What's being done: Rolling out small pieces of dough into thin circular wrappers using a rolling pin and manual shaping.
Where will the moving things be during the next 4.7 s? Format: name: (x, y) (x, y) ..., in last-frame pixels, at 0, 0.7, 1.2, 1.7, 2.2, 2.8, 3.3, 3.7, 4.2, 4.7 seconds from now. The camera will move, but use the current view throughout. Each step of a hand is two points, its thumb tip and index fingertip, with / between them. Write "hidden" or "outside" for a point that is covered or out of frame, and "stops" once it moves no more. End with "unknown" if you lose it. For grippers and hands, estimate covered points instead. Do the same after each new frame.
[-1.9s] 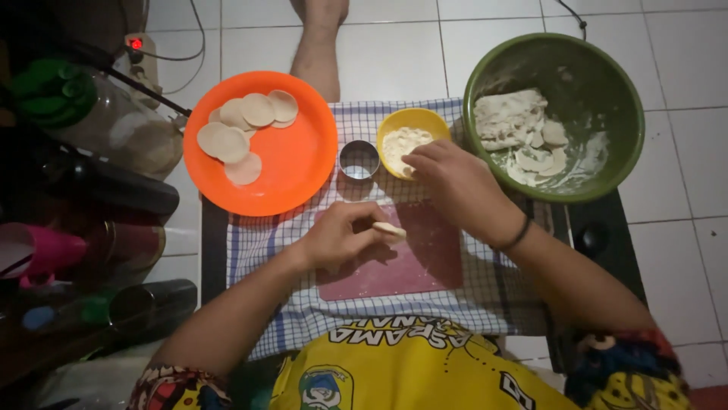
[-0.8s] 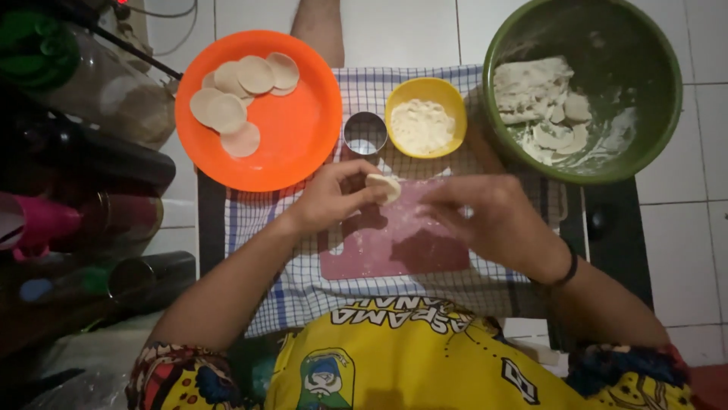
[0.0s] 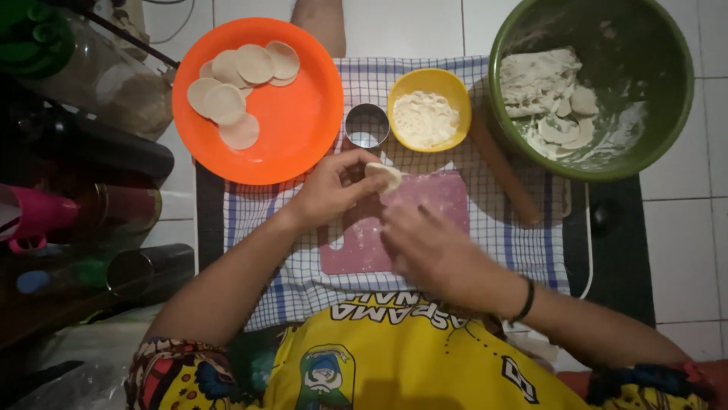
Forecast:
small pale dough piece: (384, 175) (383, 174) (383, 171) (381, 165) (386, 173) (396, 188) (396, 181) (395, 180) (394, 166) (390, 153)
left hand: (387, 181)/(389, 173) (389, 180)/(391, 171) (385, 172)/(385, 166) (390, 169)/(389, 165) (390, 177)/(390, 170) (395, 195)/(396, 188) (395, 175)/(396, 169) (400, 183)/(395, 174) (391, 160)/(387, 162) (384, 161)/(381, 158)
right hand: (405, 266)/(380, 230) (391, 270)/(374, 226) (432, 284)/(408, 245) (413, 228)/(398, 186) (403, 242)/(389, 191) (413, 210)/(406, 160) (389, 188)/(391, 165) (389, 182)/(390, 166) (390, 185)/(388, 159) (396, 161)/(381, 160)

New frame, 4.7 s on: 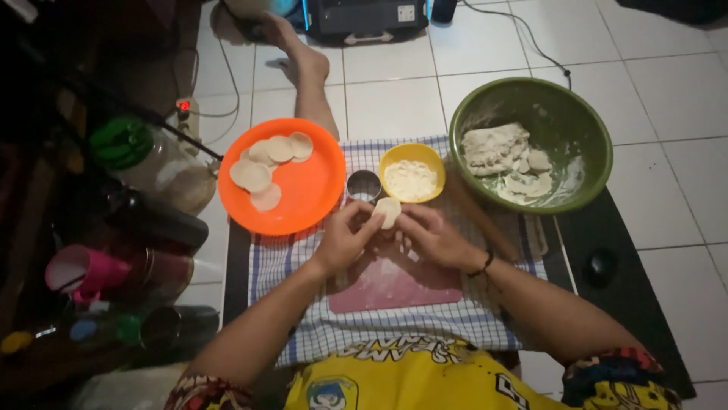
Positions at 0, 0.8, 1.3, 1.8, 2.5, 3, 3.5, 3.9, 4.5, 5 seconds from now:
small pale dough piece: (388, 212) (389, 225) (390, 231) (391, 231) (394, 230) (389, 220) (387, 218) (389, 222) (390, 227) (397, 226)
left hand: (384, 218)/(382, 217) (383, 216)/(381, 235) (386, 225)/(386, 238) (391, 225)/(383, 242) (388, 227)/(383, 246) (395, 229)/(389, 223) (395, 227)/(389, 216) (390, 225)/(387, 219) (389, 226)/(389, 219) (390, 225)/(397, 213)
right hand: (393, 216)/(382, 218) (393, 225)/(389, 228) (391, 229)/(388, 224) (389, 220)/(384, 215) (388, 233)/(384, 220) (392, 231)/(385, 213) (389, 228)/(384, 210) (391, 229)/(388, 221) (395, 231)/(387, 224) (395, 230)/(385, 232)

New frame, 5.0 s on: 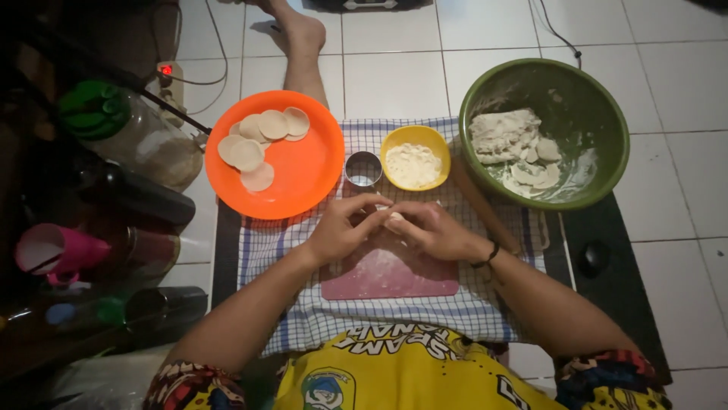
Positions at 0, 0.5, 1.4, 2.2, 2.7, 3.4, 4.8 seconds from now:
small pale dough piece: (394, 218) (396, 221) (391, 215) (388, 201) (385, 202) (384, 202) (403, 197)
left hand: (387, 216)/(394, 204) (383, 213)/(392, 202) (381, 200)/(391, 207) (380, 181)/(388, 187) (374, 182)/(385, 185) (375, 180)/(387, 186) (394, 210)/(397, 186)
right hand: (392, 221)/(381, 223) (394, 232)/(384, 222) (383, 228)/(378, 219) (379, 211)/(377, 206) (374, 213)/(375, 204) (376, 214)/(375, 203) (401, 201)/(389, 198)

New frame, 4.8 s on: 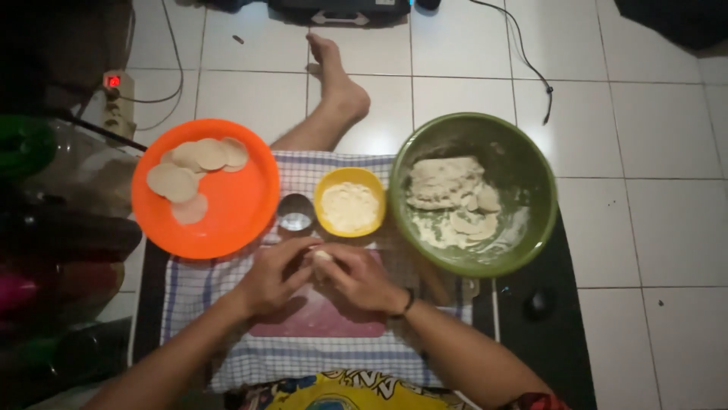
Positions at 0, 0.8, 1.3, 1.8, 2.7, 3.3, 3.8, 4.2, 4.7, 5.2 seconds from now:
small pale dough piece: (322, 257) (303, 259) (280, 250) (287, 256) (291, 254) (291, 246) stops
left hand: (311, 271)/(322, 242) (279, 266)/(296, 250) (251, 243)/(274, 233) (265, 238)/(281, 238) (270, 244)/(281, 259) (265, 232)/(279, 249) (272, 235)/(278, 256) (269, 238)/(274, 266) (260, 222)/(278, 254) (267, 224)/(276, 255)
right hand: (318, 263)/(310, 257) (300, 273)/(296, 273) (273, 261)/(271, 250) (282, 272)/(279, 244) (286, 257)/(278, 256) (283, 272)/(281, 243) (278, 258)/(277, 266) (282, 255)/(275, 245) (280, 250)/(269, 235) (280, 255)/(273, 236)

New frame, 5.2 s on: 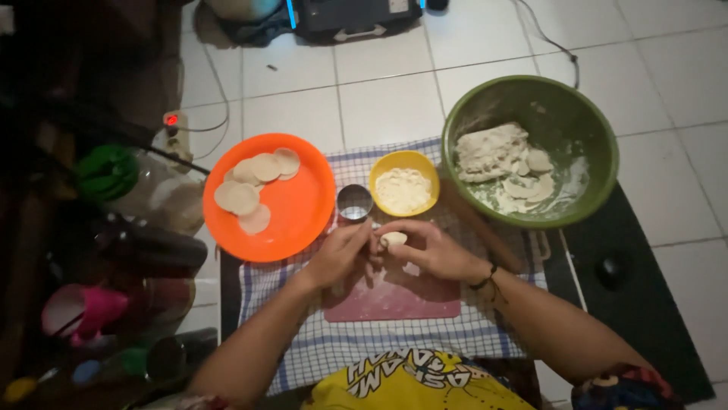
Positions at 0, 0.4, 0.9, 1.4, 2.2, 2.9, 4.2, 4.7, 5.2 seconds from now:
small pale dough piece: (394, 239) (396, 243) (393, 260) (390, 252) (391, 248) (392, 249) (382, 258) (390, 263) (382, 261)
right hand: (388, 250)/(375, 233) (390, 253)/(375, 227) (388, 279)/(376, 259) (374, 266)/(365, 254) (375, 274)/(365, 247) (368, 271)/(361, 255) (382, 282)/(368, 246) (386, 264)/(376, 263) (387, 263)/(371, 258)

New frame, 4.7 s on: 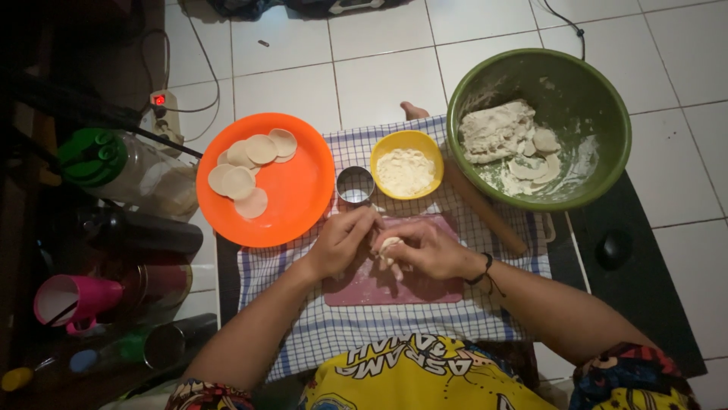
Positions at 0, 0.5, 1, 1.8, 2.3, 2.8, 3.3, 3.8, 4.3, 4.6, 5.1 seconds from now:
small pale dough piece: (390, 247) (382, 245) (382, 242) (382, 246) (382, 251) (384, 255) (384, 247) (382, 237) (381, 238) (380, 227) (382, 236)
left hand: (370, 215)/(383, 233) (369, 215)/(383, 233) (372, 213)/(382, 231) (371, 214)/(386, 228) (373, 221)/(386, 235) (374, 220)/(383, 234) (375, 219)/(381, 235) (383, 219)/(377, 222) (389, 235)/(373, 244) (383, 214)/(369, 237) (382, 224)/(373, 242)
right hand: (386, 249)/(375, 248) (386, 248)/(370, 242) (391, 232)/(374, 227) (388, 255)/(370, 238) (387, 261)/(369, 252) (388, 268)/(371, 254) (384, 251)/(367, 245) (382, 244)/(374, 185) (386, 240)/(374, 201) (393, 226)/(395, 255) (384, 250)/(387, 256)

